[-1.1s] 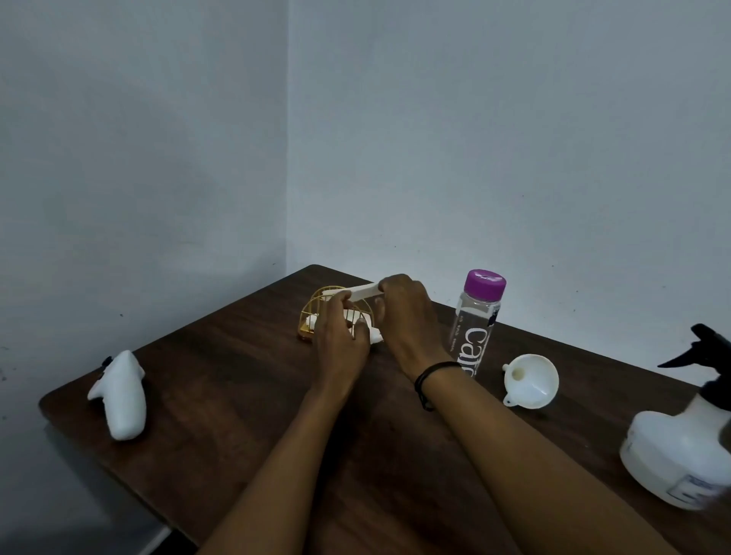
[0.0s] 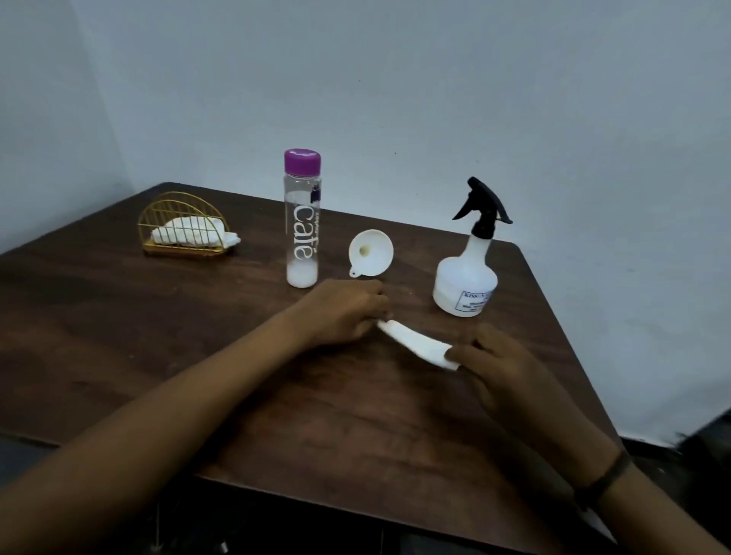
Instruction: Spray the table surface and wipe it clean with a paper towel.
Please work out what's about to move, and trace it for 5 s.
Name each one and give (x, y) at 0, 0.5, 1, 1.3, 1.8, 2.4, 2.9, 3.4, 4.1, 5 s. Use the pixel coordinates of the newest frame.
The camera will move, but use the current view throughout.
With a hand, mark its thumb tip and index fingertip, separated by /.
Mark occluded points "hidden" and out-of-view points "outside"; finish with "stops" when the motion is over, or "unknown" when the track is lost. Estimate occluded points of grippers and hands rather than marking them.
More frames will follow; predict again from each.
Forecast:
folded white paper towel: (419, 344) (409, 344) (415, 343) (446, 334) (432, 339) (444, 341) (458, 387) (518, 367) (685, 428) (598, 449)
left hand: (373, 319)/(387, 315) (395, 282)/(402, 280) (401, 287)/(405, 285) (398, 287)/(401, 286) (400, 288)/(402, 288) (415, 309)/(417, 310) (441, 356)/(445, 351) (481, 329)/(485, 333) (651, 377)/(645, 361) (658, 388)/(650, 378)
right hand: (457, 362)/(449, 353) (408, 403)/(401, 353) (408, 411)/(405, 352) (434, 382)/(435, 339) (425, 381)/(424, 340) (444, 376)/(434, 354) (476, 399)/(466, 383) (554, 389)/(560, 382) outside (625, 451)/(619, 451)

